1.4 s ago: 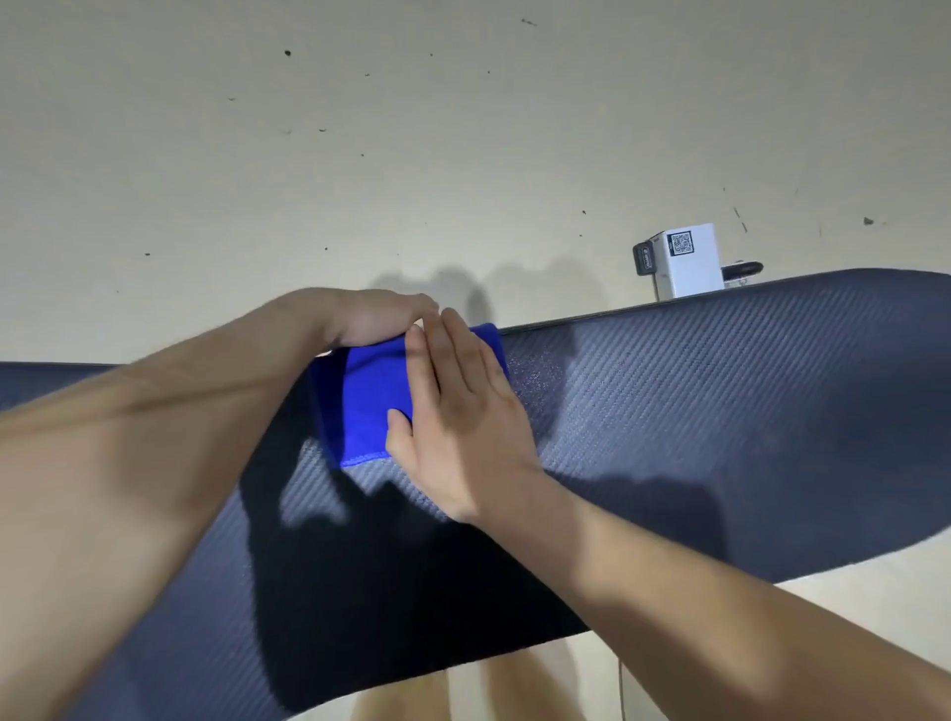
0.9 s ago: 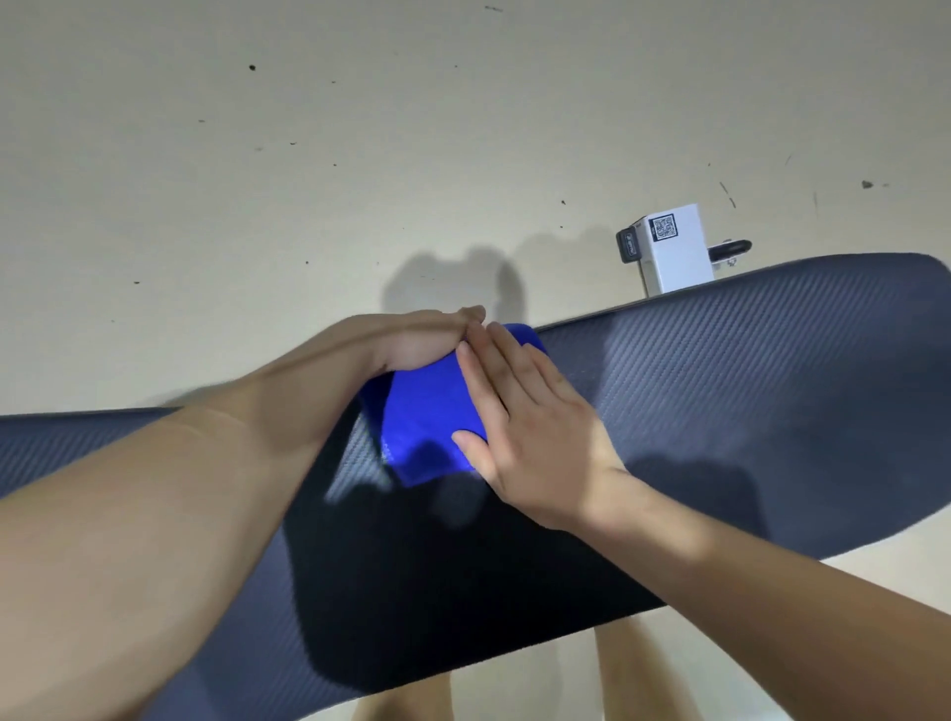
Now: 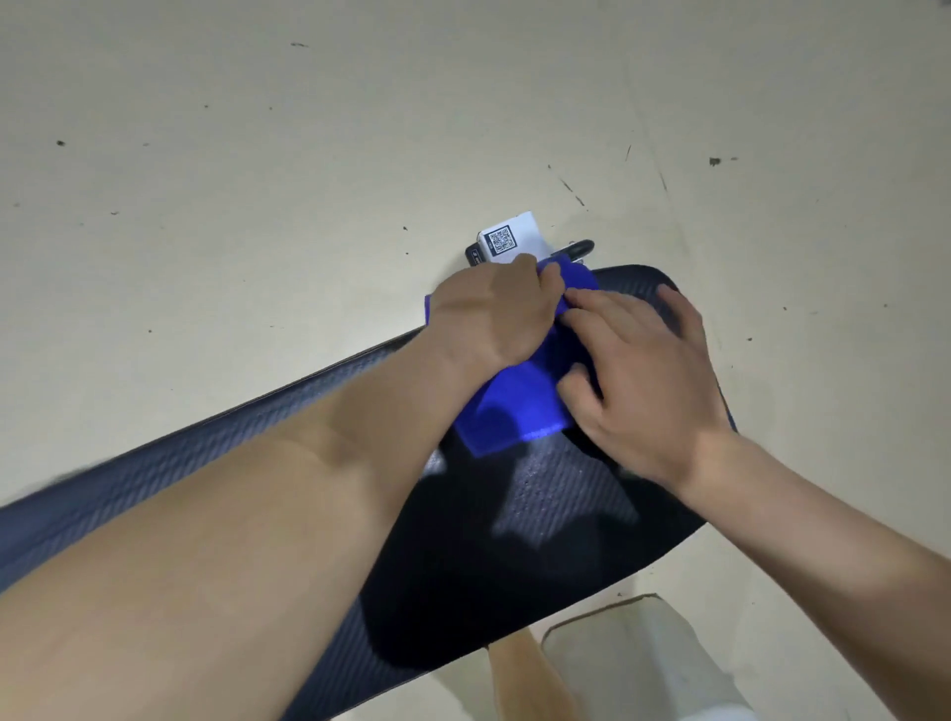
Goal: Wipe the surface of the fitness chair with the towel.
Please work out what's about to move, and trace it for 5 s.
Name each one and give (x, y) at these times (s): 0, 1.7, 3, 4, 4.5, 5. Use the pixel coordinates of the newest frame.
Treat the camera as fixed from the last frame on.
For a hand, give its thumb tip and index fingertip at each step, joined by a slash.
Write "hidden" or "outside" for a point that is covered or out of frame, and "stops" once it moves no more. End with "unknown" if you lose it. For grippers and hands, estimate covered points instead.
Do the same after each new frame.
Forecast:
blue towel: (523, 364) (653, 468) (545, 557) (394, 616) (282, 672) outside
left hand: (537, 265)/(521, 284) (756, 481)/(735, 452) (465, 639)/(504, 585) (346, 700)/(377, 619) outside/(270, 660) outside
right hand: (579, 364)/(567, 323) (742, 474)/(717, 498) (619, 555)/(569, 523) (408, 628)/(432, 583) (243, 695)/(281, 642) outside

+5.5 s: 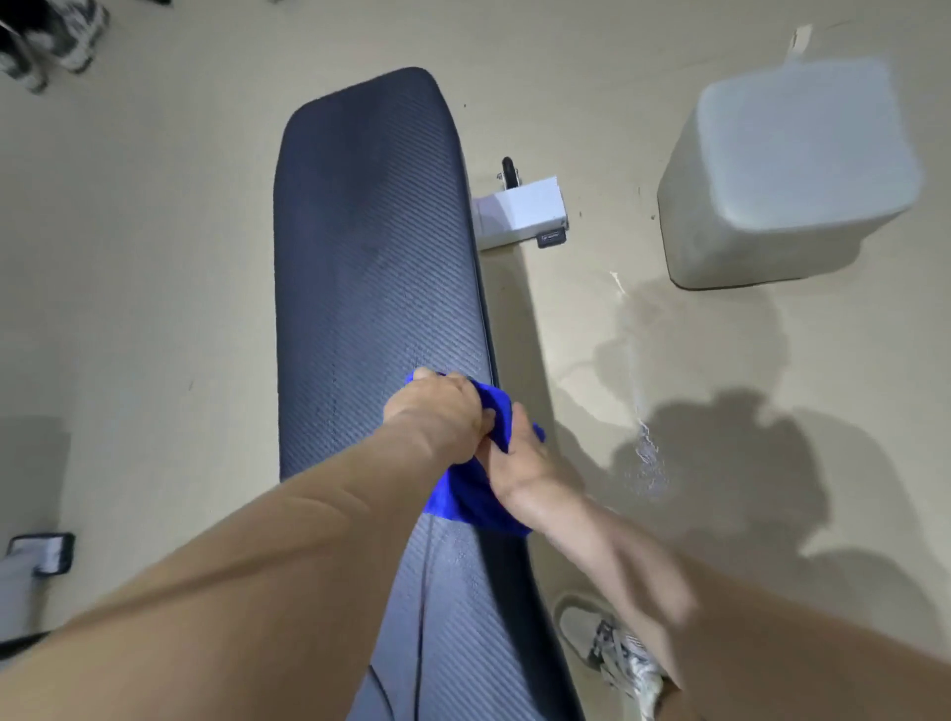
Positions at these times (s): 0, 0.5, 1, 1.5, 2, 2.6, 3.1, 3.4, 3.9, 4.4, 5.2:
blue towel: (475, 464) (455, 497) (372, 503) (377, 497) (338, 614) (406, 320) (423, 205) (412, 150) (391, 141) (366, 111) (358, 298)
left hand: (485, 403)/(446, 387) (439, 502)/(427, 487) (307, 506)/(312, 496) (342, 512)/(331, 487) (291, 627)/(261, 604) (423, 338)/(389, 310) (448, 197)/(400, 171) (446, 150)/(403, 109) (387, 145)/(361, 108) (353, 117)/(328, 91) (282, 383)/(277, 358)
right hand: (483, 429)/(501, 415) (474, 489)/(515, 481) (423, 518)/(416, 441) (390, 583)/(377, 513) (358, 639)/(328, 594) (491, 304)/(415, 295) (452, 223)/(470, 252) (436, 163)/(448, 181) (425, 133)/(458, 112) (413, 101)/(439, 106) (403, 292)/(393, 276)

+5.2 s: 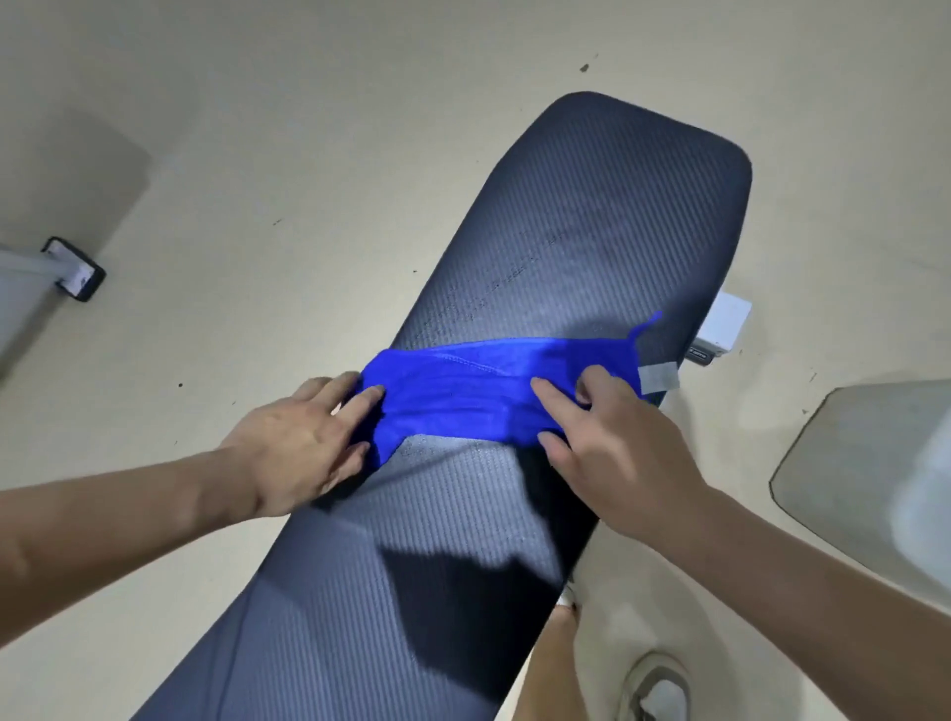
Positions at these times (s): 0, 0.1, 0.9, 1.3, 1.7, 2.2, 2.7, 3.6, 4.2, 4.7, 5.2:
blue towel: (498, 394) (479, 396) (445, 377) (411, 539) outside outside outside outside outside outside outside
left hand: (372, 444)/(378, 379) (368, 439)/(389, 385) (338, 458)/(364, 410) (305, 635)/(329, 567) outside outside outside outside outside outside outside
right hand: (548, 435)/(546, 392) (514, 440)/(489, 396) (413, 425)/(399, 380) (416, 605)/(393, 558) outside outside outside outside outside outside outside

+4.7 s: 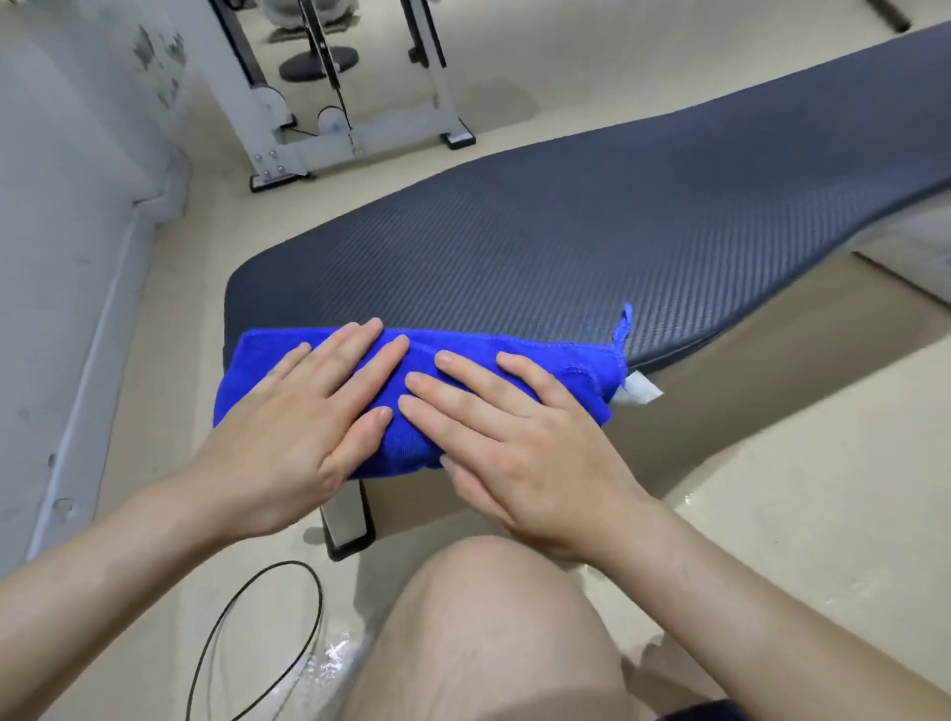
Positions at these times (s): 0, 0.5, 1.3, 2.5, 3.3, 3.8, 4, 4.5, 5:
blue towel: (416, 389) (447, 410) (584, 339) (617, 337) (734, 250) (800, 204) (851, 179) outside outside
left hand: (386, 408)/(408, 338) (421, 442)/(390, 378) (604, 402)/(604, 281) (648, 397)/(672, 278) (824, 261)/(834, 204) (896, 175)/(910, 145) (949, 149)/outside outside outside
right hand: (452, 446)/(416, 395) (466, 482)/(483, 464) (662, 332)/(622, 335) (705, 303)/(671, 327) (890, 223)/(792, 243) (924, 224)/(866, 215) outside/(926, 191) outside outside

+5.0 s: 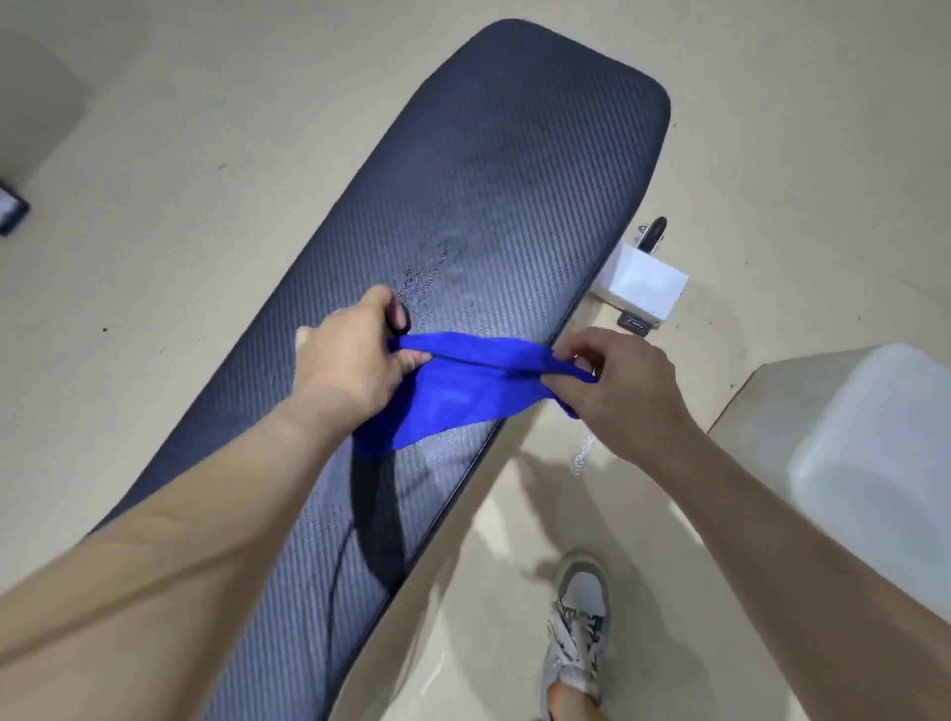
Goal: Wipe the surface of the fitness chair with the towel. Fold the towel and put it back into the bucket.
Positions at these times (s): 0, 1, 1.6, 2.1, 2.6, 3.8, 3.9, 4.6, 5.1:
blue towel: (464, 382) (240, 518) outside (294, 487) (265, 491) (275, 440) (259, 445) (174, 471) (190, 551)
left hand: (426, 343)/(401, 325) (107, 527)/(123, 504) outside (215, 718)/(217, 704) (120, 630)/(128, 612) (154, 577)/(136, 598) (133, 579)/(99, 590) (199, 511)/(167, 490) (199, 507)/(183, 508)
right hand: (544, 373)/(553, 366) (349, 440)/(358, 454) outside (527, 530)/(503, 529) (469, 441)/(451, 420) (442, 418)/(454, 416) (428, 418)/(442, 407) (237, 497)/(211, 476) (225, 539)/(218, 468)

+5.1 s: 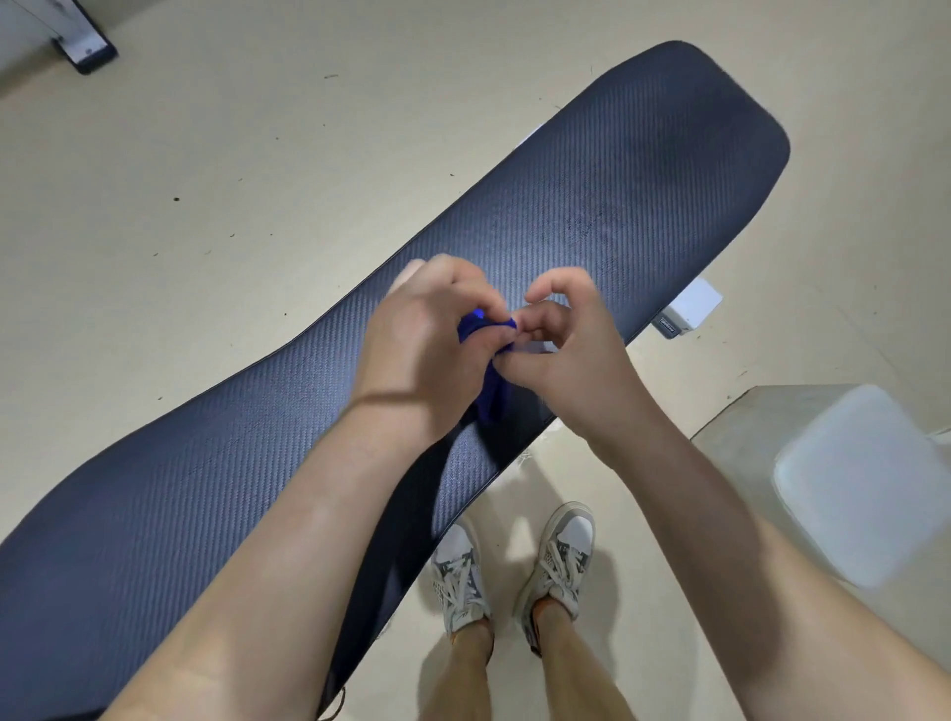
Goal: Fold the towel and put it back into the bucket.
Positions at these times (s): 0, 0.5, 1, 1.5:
blue towel: (489, 357) (686, 381) (913, 460) outside
left hand: (506, 329)/(506, 324) (671, 358)/(697, 336) (868, 430)/(891, 436) outside
right hand: (503, 358)/(529, 306) (718, 384)/(687, 369) outside/(935, 473) outside

